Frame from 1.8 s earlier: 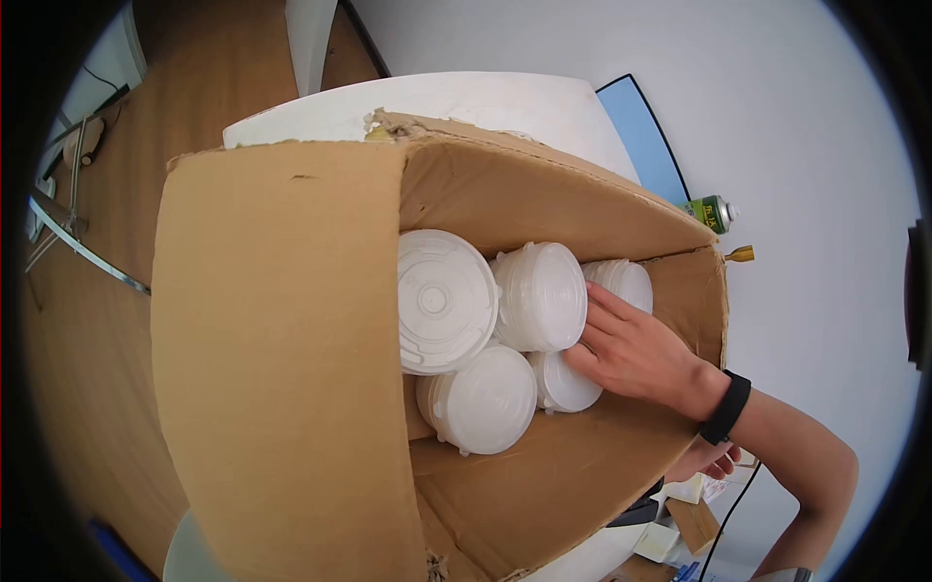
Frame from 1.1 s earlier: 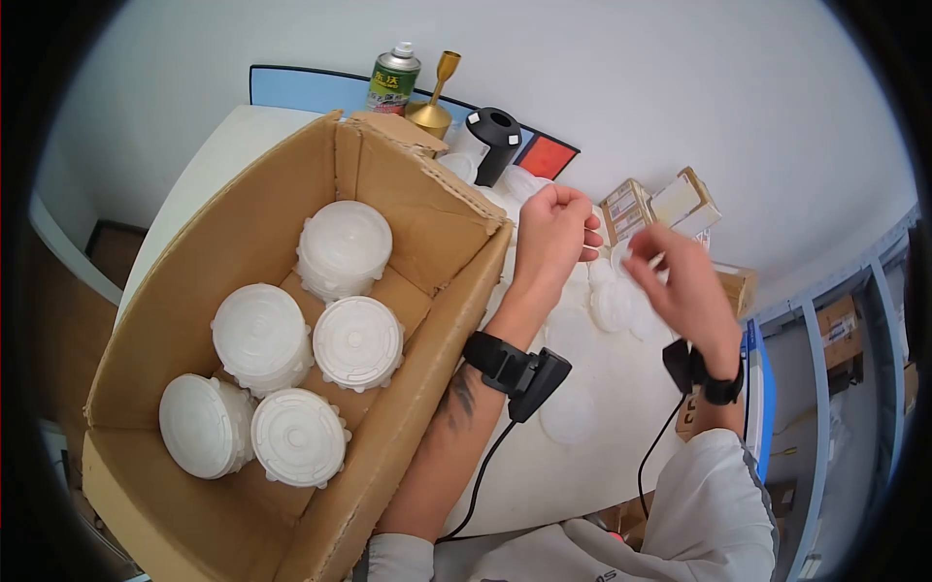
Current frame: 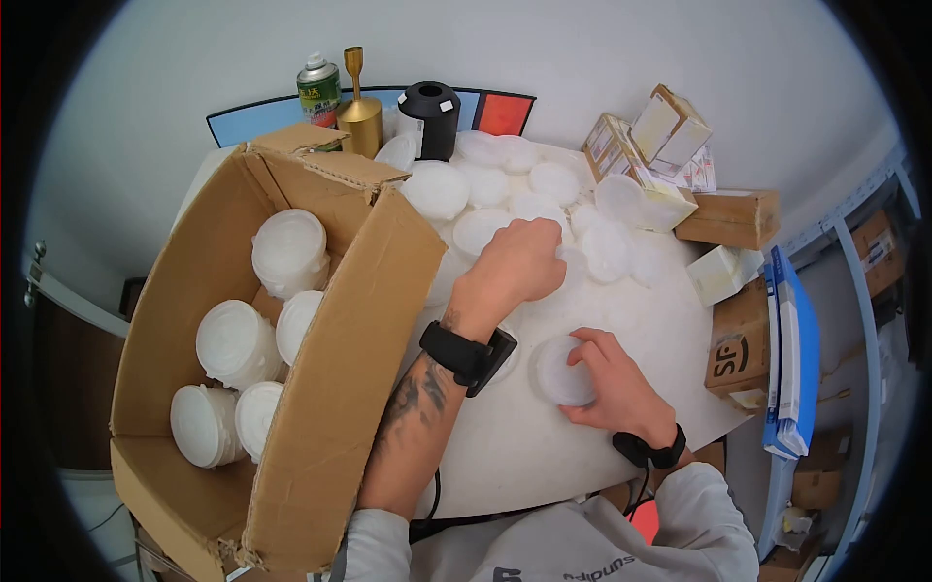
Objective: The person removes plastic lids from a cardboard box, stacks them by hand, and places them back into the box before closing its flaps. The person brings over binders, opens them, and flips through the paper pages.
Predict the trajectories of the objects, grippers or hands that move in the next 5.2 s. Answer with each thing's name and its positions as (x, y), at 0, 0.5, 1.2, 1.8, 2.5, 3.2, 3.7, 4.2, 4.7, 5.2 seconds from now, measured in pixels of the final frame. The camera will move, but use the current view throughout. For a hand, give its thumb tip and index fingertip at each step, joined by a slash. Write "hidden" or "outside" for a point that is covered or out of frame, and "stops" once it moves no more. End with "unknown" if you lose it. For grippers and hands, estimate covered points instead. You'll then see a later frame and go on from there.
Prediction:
stack of translucent plastic lids: (565, 371) (630, 307) (626, 276) (582, 232) (593, 246) (589, 220) (581, 222) (578, 221) (515, 170) (514, 171)
left hand: (549, 264)/(541, 252) (558, 253)/(556, 238) (594, 247)/(590, 246) (582, 179)/(600, 201) (579, 178)/(601, 201) (564, 169)/(607, 188) (564, 166)/(606, 192) (559, 156)/(601, 190) (471, 117)/(520, 132) (475, 114)/(528, 131)
right hand: (570, 405)/(576, 359) (619, 338)/(640, 296) (655, 272)/(641, 261) (604, 283)/(617, 255) (607, 238)/(621, 213) (587, 258)/(613, 204) (574, 262)/(598, 195) (558, 279)/(586, 194) (540, 306)/(562, 272) (547, 333)/(537, 283)

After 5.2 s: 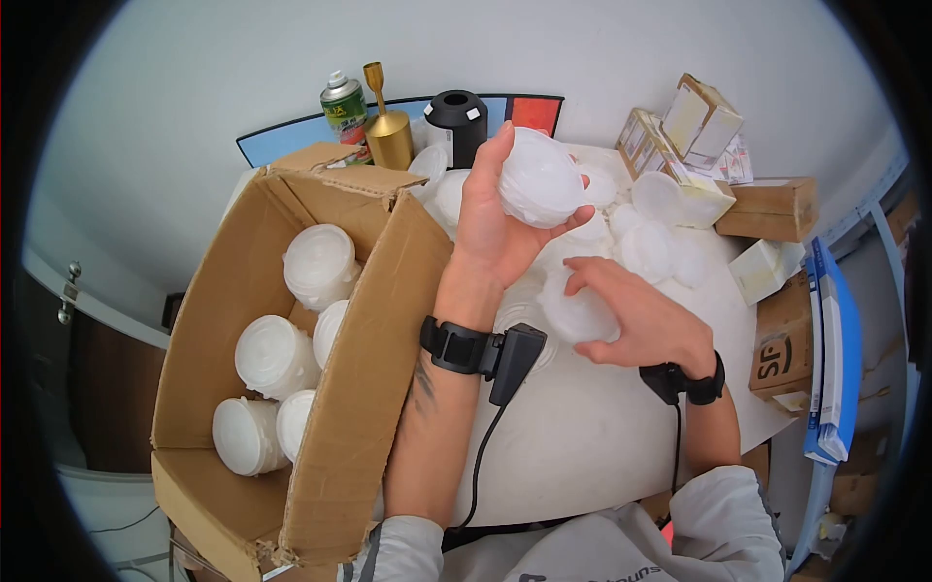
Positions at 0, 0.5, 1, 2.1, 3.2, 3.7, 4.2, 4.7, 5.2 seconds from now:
stack of translucent plastic lids: (540, 179) (579, 220) (623, 231) (617, 224) (333, 330) stops
left hand: (496, 122)/(554, 135) (570, 153)/(607, 179) (588, 164)/(644, 191) (569, 158)/(628, 194) (359, 196)/(429, 165) (376, 206)/(432, 188) (528, 182)/(514, 160) (560, 265)/(540, 239) (554, 259)/(538, 242)
right hand: (586, 342)/(575, 291) (683, 212)/(662, 190) (625, 247)/(655, 193) (594, 275)/(617, 199) (343, 379)/(299, 333) (325, 373)/(307, 342) (597, 176)/(608, 151) (636, 293)/(650, 253) (617, 290)/(630, 247)

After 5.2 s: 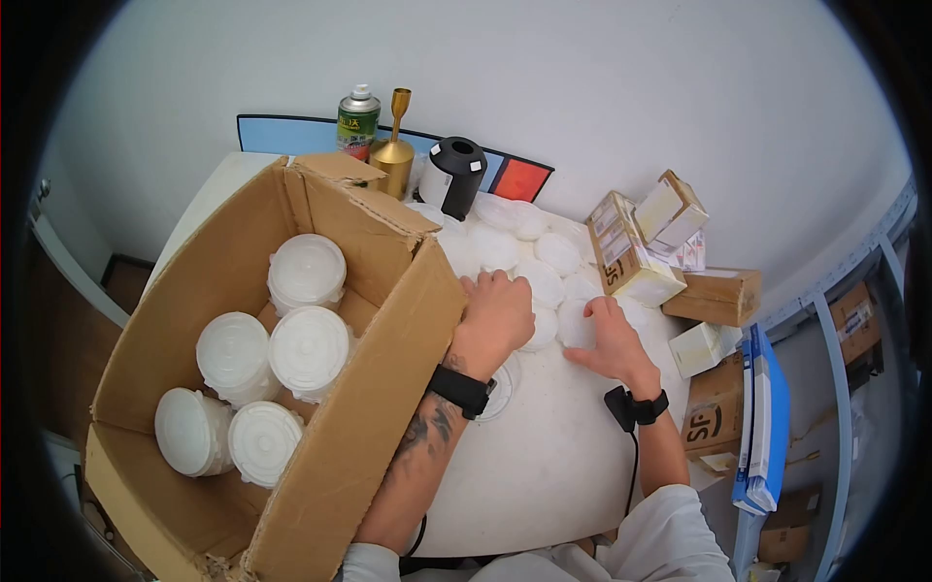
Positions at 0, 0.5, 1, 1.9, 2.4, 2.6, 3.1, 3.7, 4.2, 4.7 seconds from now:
stack of translucent plastic lids: (581, 324) (589, 286) (629, 302) (603, 288) (600, 280) (599, 283) (597, 278) (627, 266) (218, 437) (247, 453)
left hand: (524, 316)/(511, 298) (569, 245)/(563, 264) (579, 253)/(566, 272) (578, 235)/(620, 261) (574, 231)/(617, 254) (574, 233)/(616, 253) (570, 225)/(613, 244) (547, 223)/(626, 259) (420, 233)/(500, 240) (313, 283)/(352, 263)
right hand: (573, 351)/(591, 315) (589, 318)/(613, 273) (629, 323)/(646, 297) (583, 339)/(626, 274) (576, 327)/(628, 261) (576, 333)/(625, 264) (574, 329)/(625, 258) (605, 305)/(634, 240) (273, 457)/(197, 411) (275, 439)/(234, 441)

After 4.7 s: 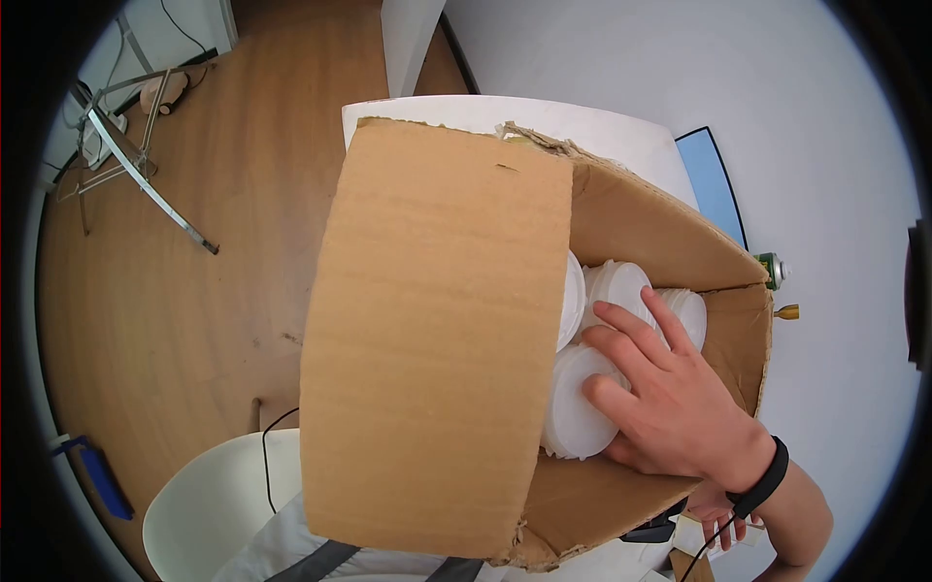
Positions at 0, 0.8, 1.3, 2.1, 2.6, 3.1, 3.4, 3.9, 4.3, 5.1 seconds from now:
stack of translucent plastic lids: hidden hidden (700, 478) (687, 502) (724, 528) (734, 520) (726, 508) (730, 519) (730, 515) (795, 490)
left hand: (717, 367)/(711, 369) (741, 484)/(741, 461) (688, 475)/(708, 446) (660, 479)/(694, 454) (696, 511)/(736, 467) (729, 486)/(721, 467) (751, 476)/(736, 487) (754, 503)/(740, 506) (756, 503)/(742, 506) (782, 443)/(779, 489)
right hand: (616, 422)/(613, 394) (743, 441)/(754, 428) (704, 490)/(717, 479) (665, 518)/(692, 507) (710, 538)/(723, 528) (719, 526)/(732, 521) (706, 515)/(732, 518) (714, 530)/(737, 529) (705, 529)/(733, 528) (771, 492)/(804, 498)

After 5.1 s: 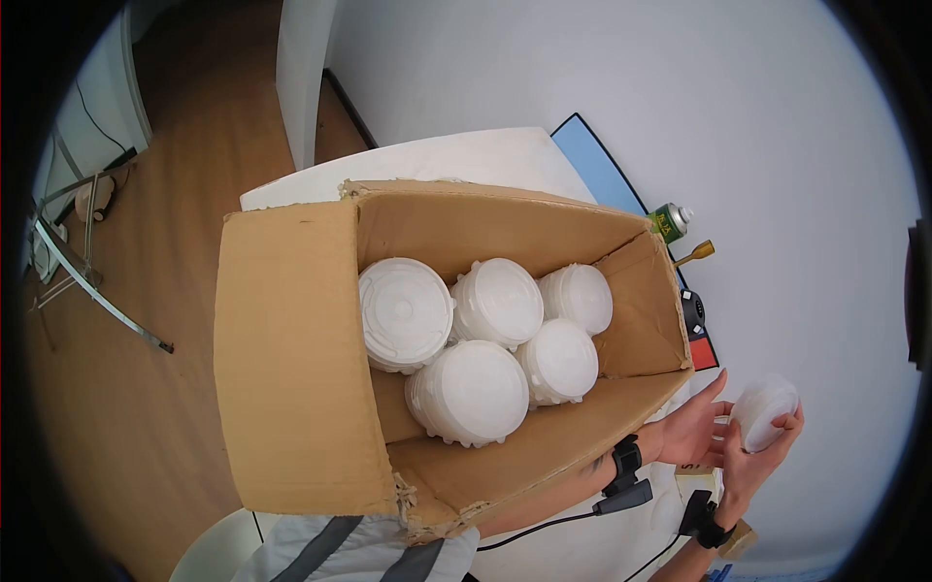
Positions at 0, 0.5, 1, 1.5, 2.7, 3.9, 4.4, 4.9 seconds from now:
stack of translucent plastic lids: (765, 413) (598, 283) (598, 283) (587, 276) (585, 271) (601, 264) stops
translucent round plastic lid: hidden hidden hidden hidden hidden (687, 463) (556, 294) (515, 289)
right hand: (736, 424)/(776, 418) (603, 322)/(616, 273) (607, 313)/(609, 278) (598, 311)/(599, 269) (595, 292)/(581, 270) (675, 474)/(701, 463) (557, 343)/(582, 282) (509, 333)/(535, 284)

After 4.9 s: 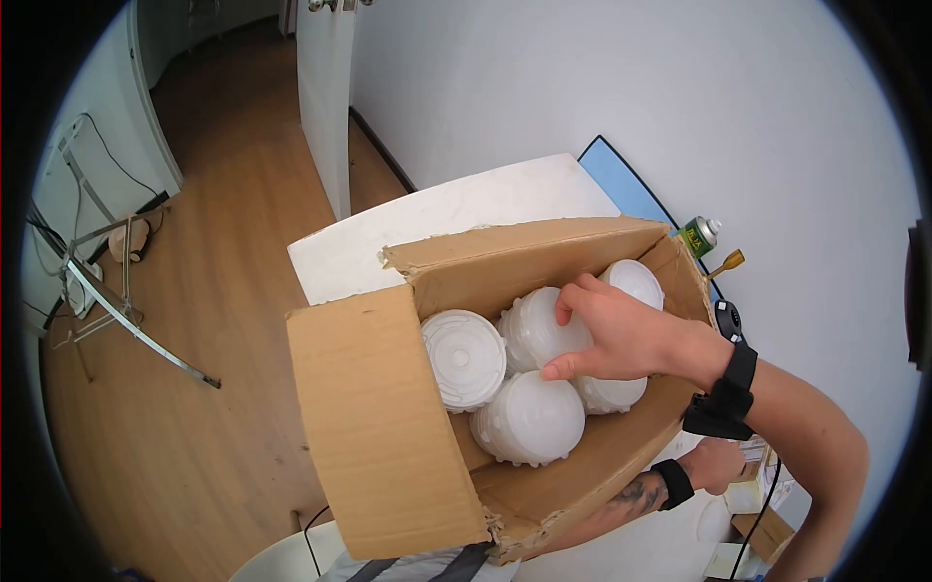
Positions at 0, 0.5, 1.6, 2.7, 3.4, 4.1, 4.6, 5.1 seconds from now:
small stack of translucent plastic lids: hidden hidden (714, 519) (745, 477) (753, 482) (750, 482) (757, 486) (522, 373)
left hand: (712, 477)/(713, 474) (704, 475)/(709, 469) (645, 503)/(663, 475) (762, 438)/(765, 463) (768, 449)/(771, 466) (772, 447)/(770, 473) (779, 447)/(772, 478) (740, 383)/(751, 425)
right hand: (551, 372)/(573, 322) (575, 358)/(576, 314) (700, 526)/(729, 515) (747, 479)/(757, 482) (726, 493)/(768, 482) (721, 496)/(765, 480) (731, 495)/(769, 474) (534, 431)/(546, 351)

